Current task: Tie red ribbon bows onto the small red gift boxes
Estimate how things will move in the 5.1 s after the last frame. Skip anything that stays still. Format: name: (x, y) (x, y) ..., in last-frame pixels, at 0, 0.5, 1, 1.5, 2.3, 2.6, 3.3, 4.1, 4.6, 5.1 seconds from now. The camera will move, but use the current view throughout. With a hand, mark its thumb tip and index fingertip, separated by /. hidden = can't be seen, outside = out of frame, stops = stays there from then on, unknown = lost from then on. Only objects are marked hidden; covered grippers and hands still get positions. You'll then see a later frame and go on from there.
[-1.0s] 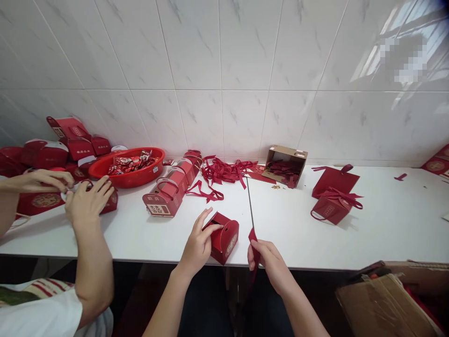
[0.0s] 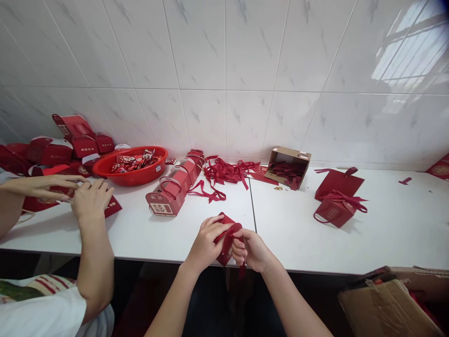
shiny red gift box: (224, 240) (224, 241) (223, 239) (226, 247) (227, 249) (226, 247) (229, 247) (229, 246) stops
red satin ribbon: (234, 239) (235, 242) (238, 237) (229, 233) (236, 246) (233, 235) (237, 237) (241, 231) (237, 236) (238, 235)
left hand: (223, 233)/(235, 227) (221, 223)/(227, 219) (221, 222)/(217, 207) (219, 222)/(211, 213) (208, 220)/(216, 225) (206, 223)/(207, 230) (225, 228)/(221, 227) (222, 223)/(216, 228) (222, 227)/(213, 237) (214, 233)/(211, 238)
right hand: (234, 234)/(244, 246) (238, 230)/(238, 219) (266, 232)/(258, 235) (230, 216)/(229, 227) (216, 223)/(222, 235) (227, 222)/(226, 222) (243, 236)/(246, 240) (246, 227)/(253, 236) (246, 235)/(251, 244) (254, 232)/(259, 236)

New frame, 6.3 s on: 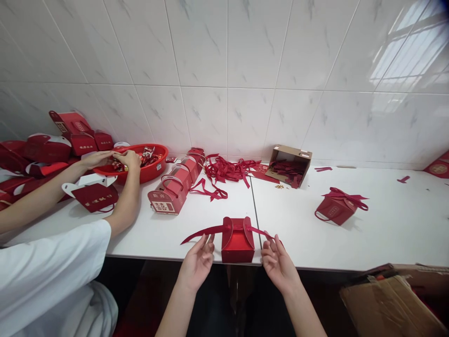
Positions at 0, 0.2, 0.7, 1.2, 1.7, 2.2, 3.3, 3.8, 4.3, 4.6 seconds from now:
red satin ribbon: (237, 227) (237, 229) (238, 225) (247, 227) (249, 230) (247, 230) (247, 194) (235, 211) (238, 200) (237, 229)
left hand: (206, 238)/(207, 236) (202, 239)/(201, 238) (189, 220)/(184, 222) (213, 191)/(207, 187) (221, 183)/(215, 182) (215, 178)/(215, 178) (244, 195)/(233, 184) (230, 204)/(231, 191) (225, 198)/(227, 188) (182, 228)/(180, 229)
right hand: (274, 235)/(269, 236) (275, 236)/(272, 231) (292, 221)/(291, 220) (281, 190)/(275, 188) (269, 179)/(264, 182) (272, 176)/(271, 174) (251, 192)/(248, 194) (248, 211)/(239, 215) (263, 205)/(254, 203) (304, 226)/(301, 228)

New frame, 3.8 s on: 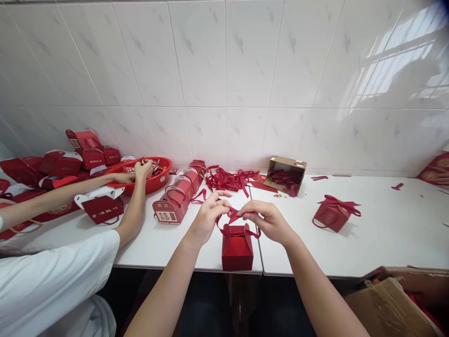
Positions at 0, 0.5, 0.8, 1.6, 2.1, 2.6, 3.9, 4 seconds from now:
shiny red gift box: (237, 249) (237, 249) (237, 249) (237, 249) (242, 248) (244, 256) stops
red satin ribbon: (234, 215) (237, 206) (237, 235) (238, 238) (239, 239) (242, 241) (243, 247) (243, 245)
left hand: (230, 209)/(231, 198) (226, 204)/(227, 195) (186, 235)/(184, 237) (229, 237)/(223, 236) (221, 251)/(219, 254) (236, 243)/(246, 242) (227, 243)/(229, 246) (232, 241)/(232, 247)
right hand: (245, 215)/(238, 218) (259, 209)/(251, 208) (300, 231)/(299, 234) (250, 234)/(250, 227) (261, 239)/(261, 247) (244, 242)/(242, 248) (261, 251)/(261, 252) (260, 246)/(260, 249)

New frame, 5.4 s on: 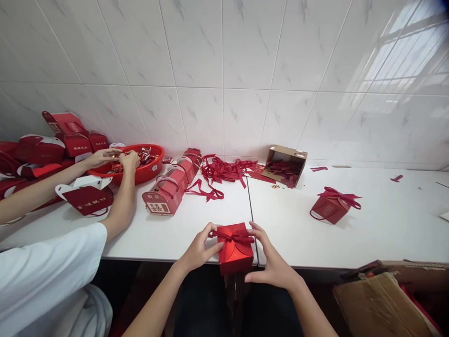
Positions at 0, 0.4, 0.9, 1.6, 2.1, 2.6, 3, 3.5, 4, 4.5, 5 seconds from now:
shiny red gift box: (235, 250) (269, 245) (320, 213) (353, 188) stops
red satin ribbon: (234, 238) (270, 234) (327, 201) (355, 176) stops
red gift box with cord handles and label: (161, 198) (161, 198) (161, 198) (161, 198) (164, 204) (201, 228) (201, 228) (198, 225) (202, 223) (210, 224) (208, 225)
red satin ribbon: hidden hidden hidden hidden hidden hidden (212, 197) (227, 211) (289, 234) (282, 237) (269, 229)
red satin ribbon: hidden hidden hidden hidden hidden hidden (198, 191) (211, 193) (253, 209) stops
red gift box with bow and handles: (333, 206) (333, 206) (335, 189) (347, 169) stops
left hand: (224, 241)/(222, 238) (227, 243)/(218, 223) (220, 242)/(214, 225) (184, 205)/(148, 198) (161, 217)/(155, 214) (179, 230)/(177, 222) (171, 233)/(178, 244) (190, 237)/(185, 218) (204, 230)/(199, 215) (215, 234)/(215, 214) (209, 230)/(212, 221)
right hand: (247, 276)/(248, 235) (272, 261)/(287, 227) (318, 215)/(335, 213) (290, 239)/(296, 229) (291, 240)/(297, 232) (237, 218)/(233, 208) (215, 206)/(214, 197) (234, 197)/(232, 200) (298, 215)/(299, 218) (280, 239)/(274, 235) (271, 230)/(270, 232)

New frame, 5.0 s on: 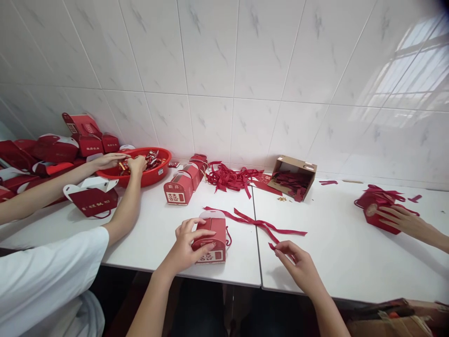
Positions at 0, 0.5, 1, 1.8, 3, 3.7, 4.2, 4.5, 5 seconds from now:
red gift box with cord handles and label: (211, 238) (220, 240) (220, 240) (219, 239) (218, 238) (220, 238) (218, 240) stops
red satin ribbon: (276, 248) (236, 258) (233, 251) (228, 246) (235, 257) (267, 281) (230, 248) stops
left hand: (212, 244)/(215, 234) (224, 250)/(226, 237) (225, 250)/(227, 240) (225, 252)/(227, 239) (224, 252)/(228, 242) (223, 252)/(228, 243) (222, 253)/(229, 240) stops
right hand: (278, 250)/(276, 252) (240, 261)/(236, 261) (236, 254)/(231, 255) (231, 251)/(227, 247) (227, 247)/(225, 244) (378, 316)/(367, 312) (220, 222)/(222, 214) stops

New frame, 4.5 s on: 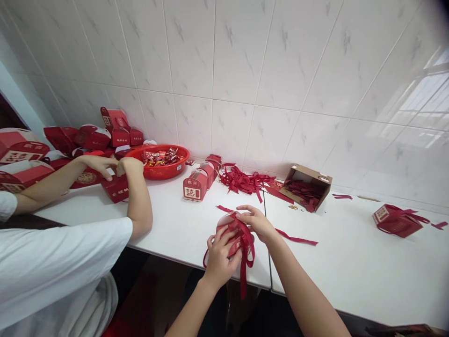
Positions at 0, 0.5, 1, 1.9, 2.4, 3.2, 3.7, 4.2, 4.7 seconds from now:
red gift box with cord handles and label: (232, 237) (232, 237) (232, 237) (231, 237) (231, 238) (231, 238) (237, 238) (254, 249) (258, 249)
red satin ribbon: (246, 243) (246, 243) (246, 242) (245, 242) (246, 242) (246, 241) (245, 223) (269, 229) (263, 230)
left hand: (237, 248)/(244, 235) (238, 248)/(244, 235) (237, 248)/(243, 235) (237, 248)/(243, 238) (236, 248)/(243, 236) (237, 248)/(243, 237) (241, 250)/(247, 239) (253, 263)/(249, 251) (224, 207)/(230, 202)
right hand: (236, 215)/(236, 210) (236, 216)/(236, 211) (232, 216)/(233, 210) (231, 215)/(231, 212) (230, 214)/(231, 209) (229, 214)/(229, 214) (247, 208)/(245, 209) (274, 212)/(267, 211) (280, 241)/(271, 249)

